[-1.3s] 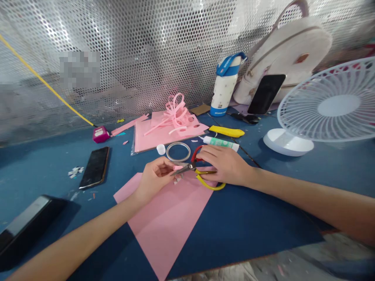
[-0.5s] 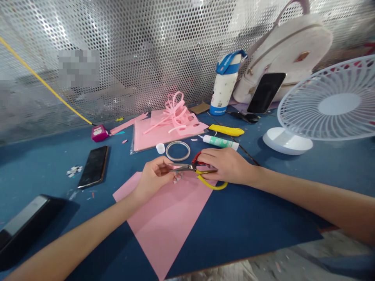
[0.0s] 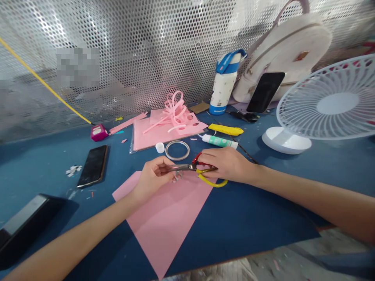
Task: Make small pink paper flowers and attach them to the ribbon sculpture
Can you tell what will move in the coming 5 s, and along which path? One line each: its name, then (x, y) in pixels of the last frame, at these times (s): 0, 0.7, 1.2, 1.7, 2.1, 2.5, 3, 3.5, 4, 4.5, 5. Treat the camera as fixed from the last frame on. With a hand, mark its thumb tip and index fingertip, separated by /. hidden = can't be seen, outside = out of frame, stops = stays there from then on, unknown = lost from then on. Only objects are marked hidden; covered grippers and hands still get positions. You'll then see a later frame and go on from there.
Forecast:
left hand: (180, 173)/(174, 170) (179, 169)/(173, 165) (178, 170)/(171, 166) (178, 173)/(174, 170) (174, 166)/(168, 166) (178, 171)/(174, 168) stops
right hand: (200, 166)/(206, 167) (195, 174)/(196, 164) (195, 177)/(196, 168) (198, 176)/(201, 171) (200, 170)/(203, 167) (203, 175)/(206, 171) (200, 175)/(205, 171) (201, 177)/(209, 176) (202, 175)/(211, 175) (200, 175)/(207, 175) (200, 173)/(208, 173)

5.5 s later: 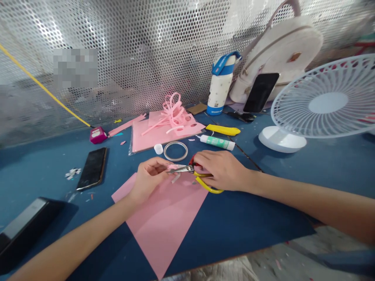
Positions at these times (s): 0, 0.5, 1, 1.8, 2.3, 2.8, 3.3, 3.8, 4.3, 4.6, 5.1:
left hand: (176, 170)/(170, 168) (176, 171)/(170, 168) (177, 170)/(171, 168) (176, 175)/(170, 170) (173, 170)/(172, 167) (175, 170)/(173, 166) (175, 172)/(173, 170) (174, 174)/(177, 169) (168, 167)/(176, 168) (178, 175)/(178, 174) (177, 175)/(178, 175)
right hand: (199, 173)/(202, 171) (198, 171)/(201, 165) (198, 172)/(206, 174) (196, 167)/(204, 166) (193, 169)/(197, 163) (195, 171)/(201, 171) (196, 169)/(203, 170) (197, 166)/(197, 158) (198, 174)/(202, 169) stops

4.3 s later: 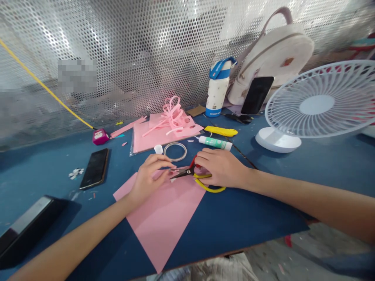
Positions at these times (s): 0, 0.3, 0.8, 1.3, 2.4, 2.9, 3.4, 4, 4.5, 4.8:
scissors with red and yellow handles: (195, 173) (194, 175) (194, 176) (194, 177) (195, 176) (194, 180) (194, 182) stops
thin pink paper sliver: hidden hidden hidden hidden hidden hidden hidden (154, 154) (128, 147) (130, 149)
left hand: (167, 167)/(175, 168) (177, 174)/(177, 173) (176, 175)/(177, 175) (176, 175)/(177, 176) (176, 173)/(174, 174) (178, 175)/(175, 177) (181, 179)/(178, 182) (153, 153)/(152, 155) (125, 146)/(129, 147) (127, 149)/(132, 151)
right hand: (196, 174)/(200, 169) (195, 176)/(200, 169) (195, 177)/(200, 171) (196, 177)/(200, 171) (195, 177)/(200, 169) (195, 182)/(198, 173) (195, 185)/(198, 176) stops

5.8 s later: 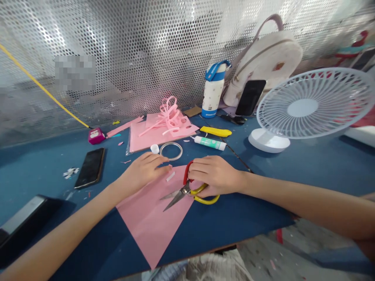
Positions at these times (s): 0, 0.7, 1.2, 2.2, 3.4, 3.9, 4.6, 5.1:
scissors with red and yellow handles: (190, 190) (198, 170) (197, 161) (195, 160) (193, 161) (192, 162) (195, 161) (196, 160)
small folded pink paper piece: (169, 167) (166, 163) (164, 164) (157, 157) (169, 161) stops
left hand: (162, 169)/(169, 168) (164, 165)/(169, 164) (165, 166)/(169, 161) (160, 156)/(166, 155) unknown
right hand: (188, 189)/(190, 180) (189, 176)/(198, 174) (189, 165)/(198, 175) (191, 159)/(198, 175) (190, 159)/(195, 176) (191, 160)/(196, 176) (191, 159)/(194, 174) (194, 159)/(196, 171)

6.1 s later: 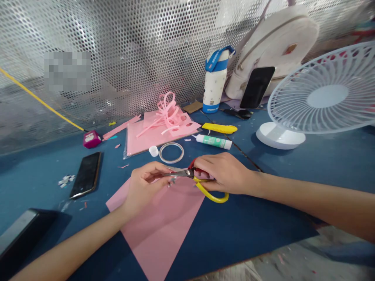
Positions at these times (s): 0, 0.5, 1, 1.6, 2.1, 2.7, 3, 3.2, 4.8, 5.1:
scissors with red and yellow handles: (198, 176) (197, 176) (200, 171) (201, 167) (203, 174) (202, 171) (205, 166) (203, 169) hidden hidden
small folded pink paper piece: (172, 175) (170, 175) (168, 172) (163, 169) (164, 173) (157, 166) (160, 165) (160, 166) (163, 173) (166, 175)
left hand: (174, 177)/(170, 174) (172, 175)/(171, 171) (172, 174)/(170, 172) (169, 170)/(167, 168) (172, 176)/(179, 171) (160, 176)/(162, 157) (168, 165)/(170, 160) (166, 164)/(160, 163) (162, 168)/(162, 175) (166, 172)/(164, 177)
right hand: (196, 179)/(202, 175) (196, 176)/(204, 176) (194, 178)/(200, 169) (205, 150)/(200, 185) (203, 154)/(206, 192) (200, 155)/(203, 189) (206, 161)/(206, 185) (205, 163)/(208, 189) unknown

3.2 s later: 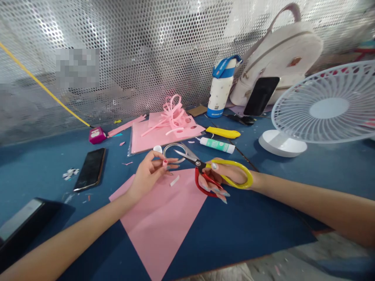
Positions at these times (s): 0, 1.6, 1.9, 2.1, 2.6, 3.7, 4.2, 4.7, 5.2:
scissors with red and yellow handles: (208, 169) hidden hidden hidden (206, 188) (206, 188) (208, 191) stops
small folded pink paper piece: (165, 164) (168, 171) (171, 173) (171, 175) (172, 175) (172, 175) (174, 178) stops
left hand: (171, 163)/(165, 162) (168, 166)/(166, 173) (171, 170)/(168, 175) (172, 171)/(168, 176) (172, 171)/(169, 174) (173, 173)/(168, 173) (176, 176)/(172, 178) (177, 179)/(173, 178) (177, 180)/(173, 179)

